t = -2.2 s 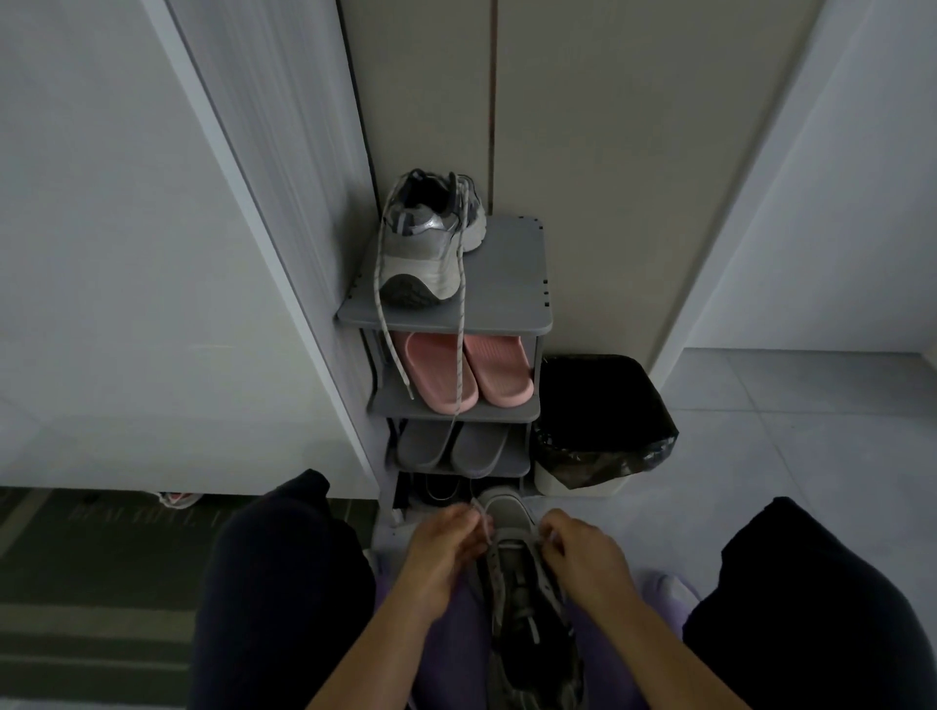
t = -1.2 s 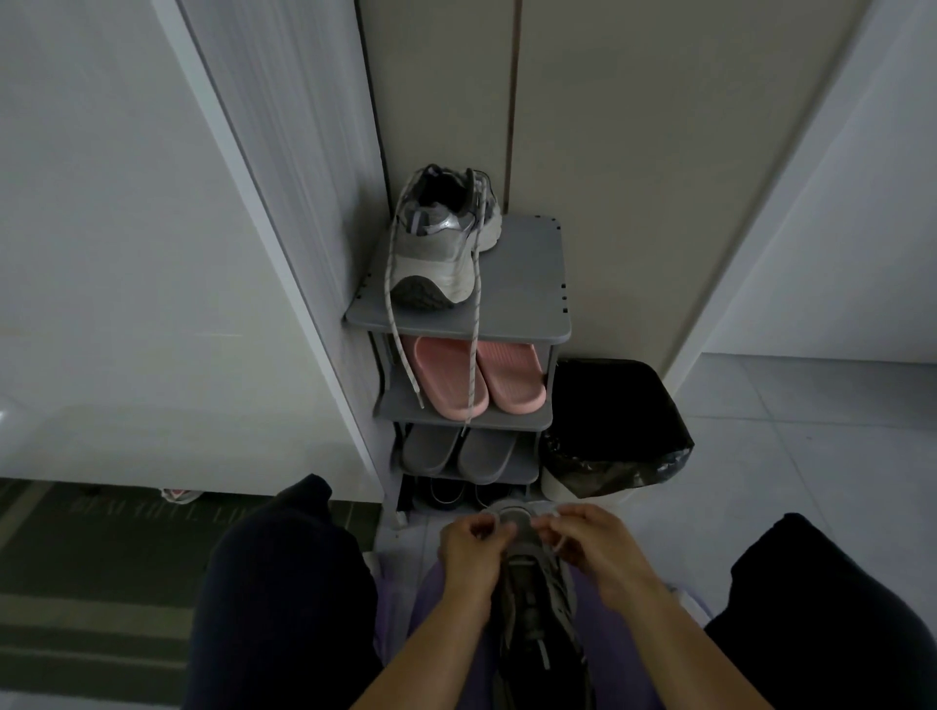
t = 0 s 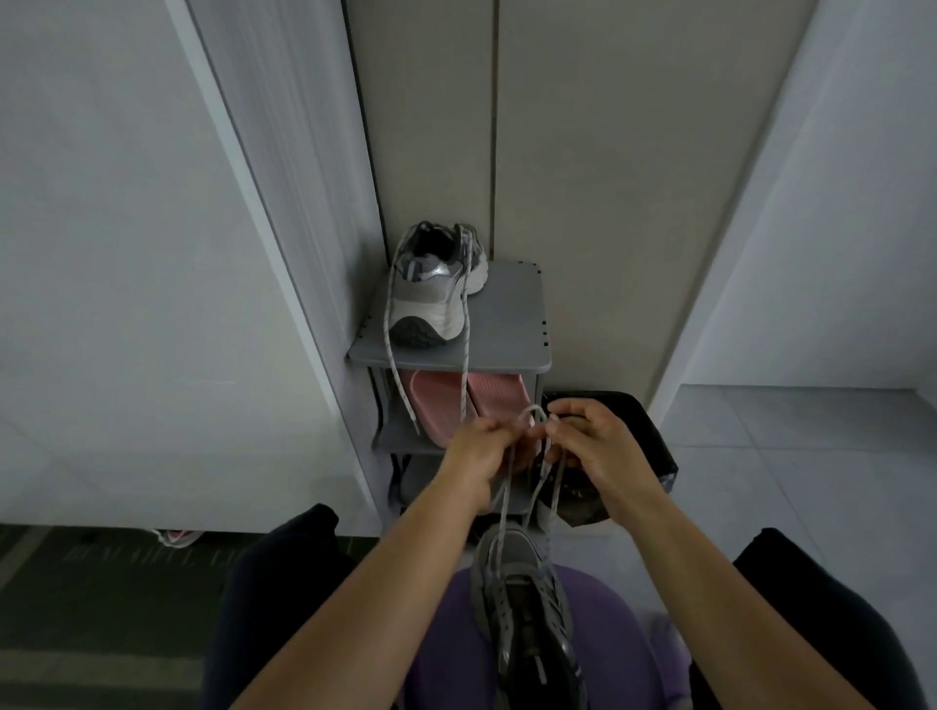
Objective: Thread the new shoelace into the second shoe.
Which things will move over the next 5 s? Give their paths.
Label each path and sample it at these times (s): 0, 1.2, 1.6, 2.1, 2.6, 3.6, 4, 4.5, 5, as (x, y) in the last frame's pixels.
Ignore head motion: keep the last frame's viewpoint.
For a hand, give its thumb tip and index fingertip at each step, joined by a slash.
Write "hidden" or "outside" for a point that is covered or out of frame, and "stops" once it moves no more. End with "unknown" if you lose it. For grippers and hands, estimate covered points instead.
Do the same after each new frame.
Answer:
grey speckled shoelace: (530, 439) (542, 437) (506, 551) (473, 509) (506, 519) (544, 312) (549, 298) (547, 306) (534, 496)
grey sneaker: (527, 622) (527, 622) (527, 643) (528, 644) (536, 563) stops
left hand: (526, 422)/(534, 431) (509, 388)/(507, 395) (504, 564)/(498, 568) (432, 426)/(432, 430) (479, 418)/(497, 429) outside/(590, 0) outside/(606, 2) (572, 1)/(612, 4) (525, 486)/(512, 488)
right hand: (546, 423)/(546, 409) (541, 444)/(539, 447) (526, 576)/(533, 584) (541, 588)/(540, 576) (563, 486)/(558, 505) (549, 193)/(526, 216) (557, 125)/(536, 145) (563, 118)/(545, 138) (560, 511)/(547, 511)

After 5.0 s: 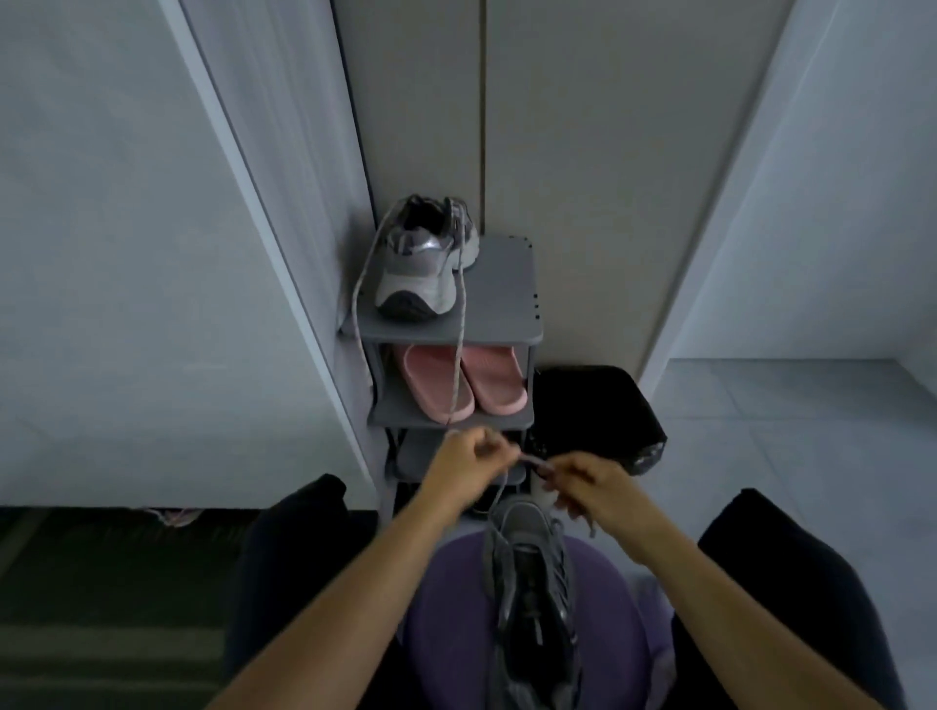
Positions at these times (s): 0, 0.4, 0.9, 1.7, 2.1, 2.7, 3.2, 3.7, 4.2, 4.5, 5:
grey speckled shoelace: (527, 463) (506, 551) (492, 539) (490, 538) (491, 536) (438, 511) (511, 552) (441, 520) (502, 553) (516, 549) (521, 491)
left hand: (518, 453)/(506, 455) (515, 563)/(513, 558) (499, 559)/(507, 562) (496, 560)/(505, 557) (499, 547)/(507, 552) (311, 427)/(324, 424) (504, 543)/(497, 543) (315, 456)/(317, 464) (489, 547)/(486, 553) (509, 538)/(496, 561) (546, 544)/(540, 538)
right hand: (553, 477)/(540, 477) (535, 548)/(534, 543) (516, 536)/(511, 540) (517, 541)/(510, 539) (513, 578)/(515, 585) (536, 562)/(577, 513) (527, 556)/(574, 516) (522, 557)/(580, 525) (532, 555)/(534, 549) (528, 550)/(534, 551) (522, 484)/(516, 503)

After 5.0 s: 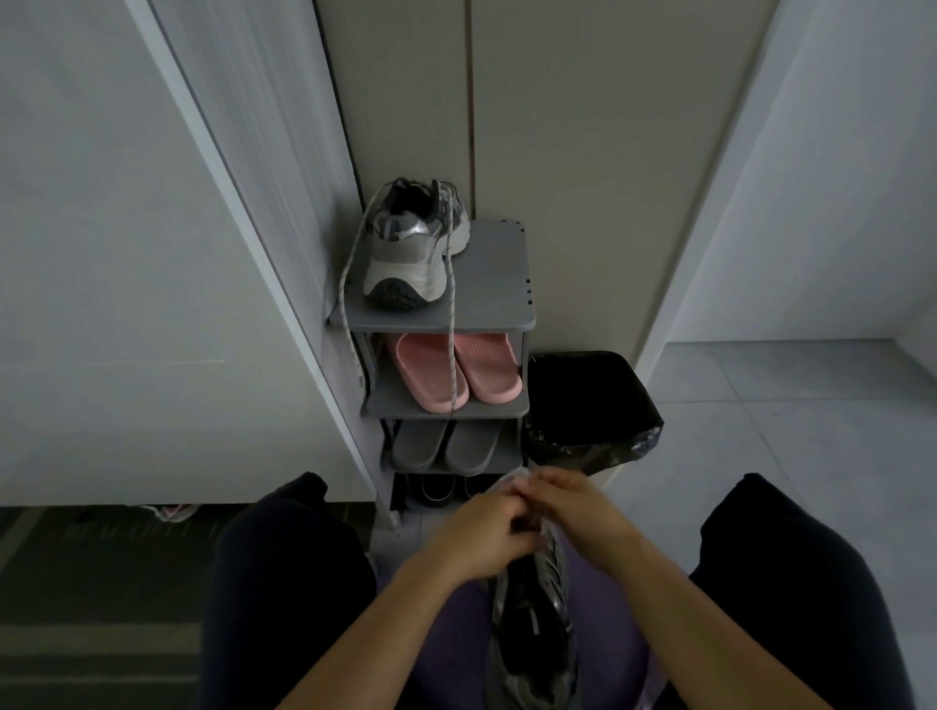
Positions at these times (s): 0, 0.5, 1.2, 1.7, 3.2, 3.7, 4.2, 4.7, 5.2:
grey speckled shoelace: (515, 480) (489, 486) (494, 482) (521, 540) (554, 538) (520, 535) (515, 529) (520, 532) (532, 540)
left hand: (541, 533)/(535, 527) (392, 487)/(392, 480) (485, 488)/(487, 488) (521, 531)/(521, 527) (491, 544)/(455, 528) (500, 532)/(505, 535) (489, 537)/(489, 539) (494, 535)/(495, 535) (486, 539)/(488, 539)
right hand: (516, 474)/(510, 493) (565, 451)/(547, 469) (497, 529)/(502, 502) (553, 555)/(547, 564) (667, 481)/(659, 481) (555, 519)/(555, 535) (549, 529)/(547, 539) (546, 536)/(546, 544) (588, 515)/(581, 522)

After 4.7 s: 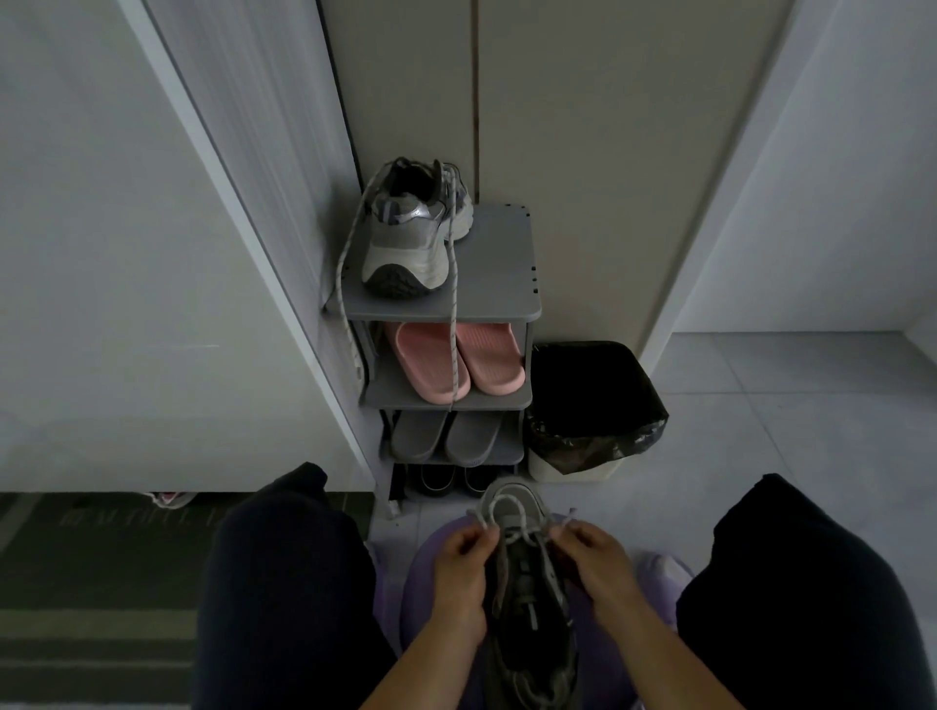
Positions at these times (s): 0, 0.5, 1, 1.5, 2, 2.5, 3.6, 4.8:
grey speckled shoelace: (521, 527) (533, 536) (534, 535) (554, 458) (534, 495) (518, 505) (564, 521) (523, 528)
left hand: (494, 531)/(496, 530) (487, 534)/(488, 534) (475, 528)/(475, 537) (515, 473)/(518, 469) (529, 477)/(534, 477) (523, 497)/(511, 501) (492, 567)/(508, 546) (472, 521)/(471, 529)
right hand: (548, 532)/(547, 540) (591, 511)/(584, 517) (610, 497)/(608, 492) (597, 441)/(589, 464) (529, 492)/(522, 500) (509, 527)/(507, 507) (503, 542)/(507, 545) (524, 544)/(529, 528)

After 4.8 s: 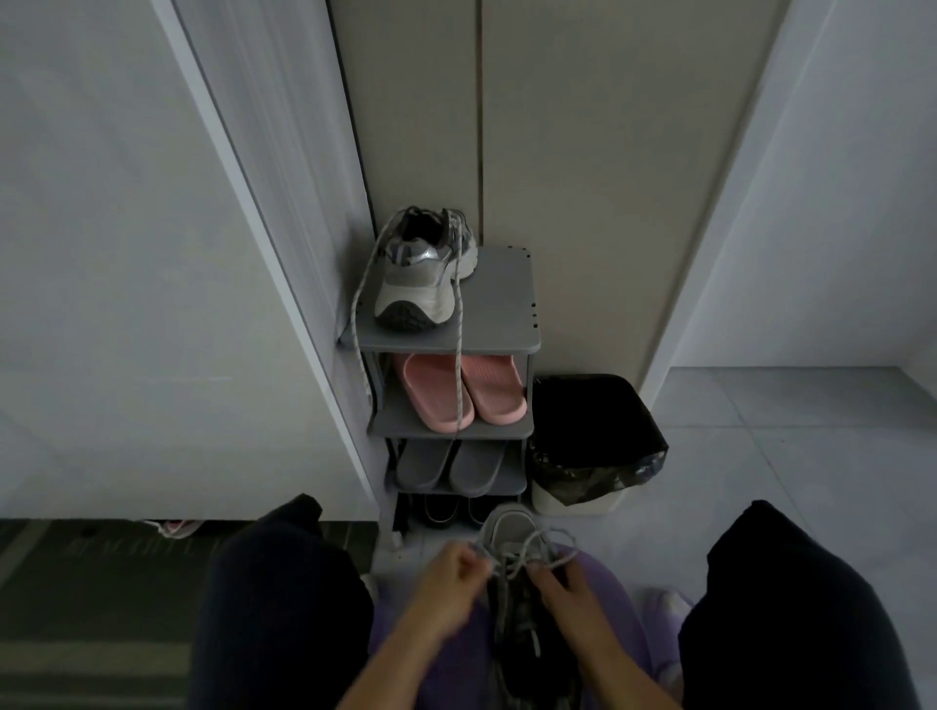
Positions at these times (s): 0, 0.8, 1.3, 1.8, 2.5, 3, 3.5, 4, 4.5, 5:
grey speckled shoelace: (524, 553) (494, 567) (530, 516) (529, 535) (522, 560) (525, 560) (535, 566) (518, 563) (533, 562) (521, 560)
grey sneaker: (529, 612) (528, 618) (530, 624) (530, 624) (532, 627) (534, 630) (534, 630) (529, 628) (529, 620) (526, 620)
left hand: (475, 546)/(474, 554) (436, 545)/(431, 568) (556, 554)/(555, 554) (426, 542)/(429, 536) (512, 526)/(512, 525) (531, 573)/(530, 575) (534, 574)/(528, 553) (492, 565)/(499, 574) (500, 569)/(509, 568) (495, 568)/(497, 573)
right hand: (526, 571)/(531, 555) (532, 566)/(525, 559) (547, 508)/(525, 530) (605, 481)/(588, 491) (524, 571)/(546, 563) (557, 585)/(543, 582) (554, 568)/(550, 583) (554, 554)/(554, 572) (558, 549)/(554, 558) (549, 560)/(542, 564)

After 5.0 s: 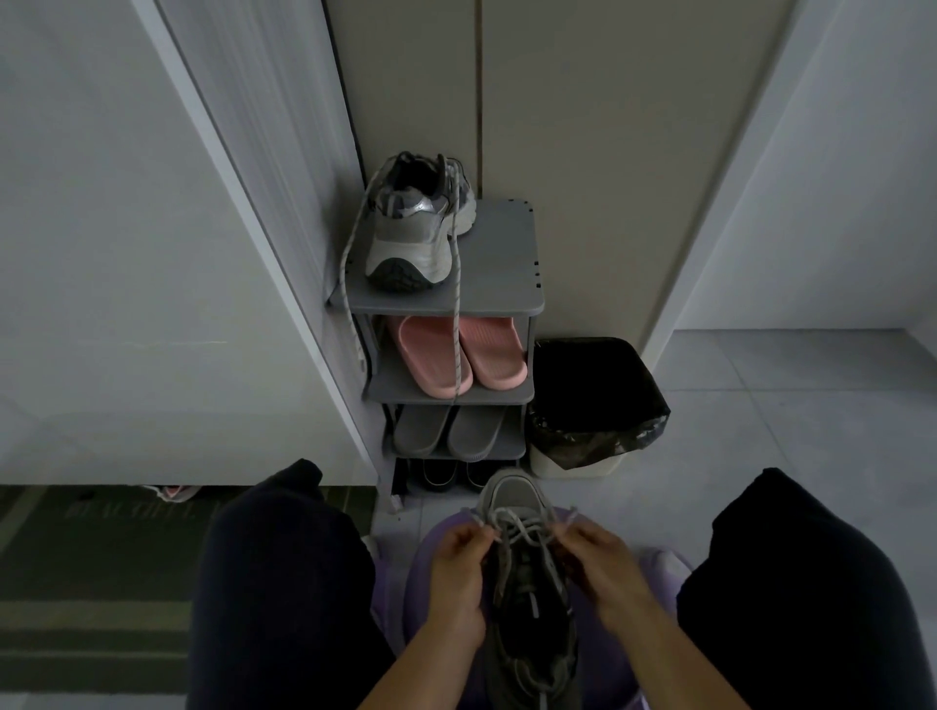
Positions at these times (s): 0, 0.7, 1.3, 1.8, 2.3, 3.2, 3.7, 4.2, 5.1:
grey speckled shoelace: (521, 527) (540, 501) (565, 454) (539, 500) (526, 525) (508, 531) (515, 537) (469, 540) (478, 555)
left hand: (495, 534)/(497, 540) (554, 473)/(549, 415) (491, 466)/(499, 463) (542, 487)/(536, 485) (522, 513)/(509, 516) (495, 567)/(506, 548) (485, 548)/(497, 550) (356, 455)/(364, 459) (452, 507)/(448, 516)
right hand: (549, 526)/(542, 530) (543, 459)/(547, 498) (648, 442)/(627, 455) (538, 505)/(524, 490) (529, 515)/(529, 514) (504, 534)/(506, 533) (507, 552)/(521, 505) (525, 545)/(572, 512) (531, 547)/(533, 499)

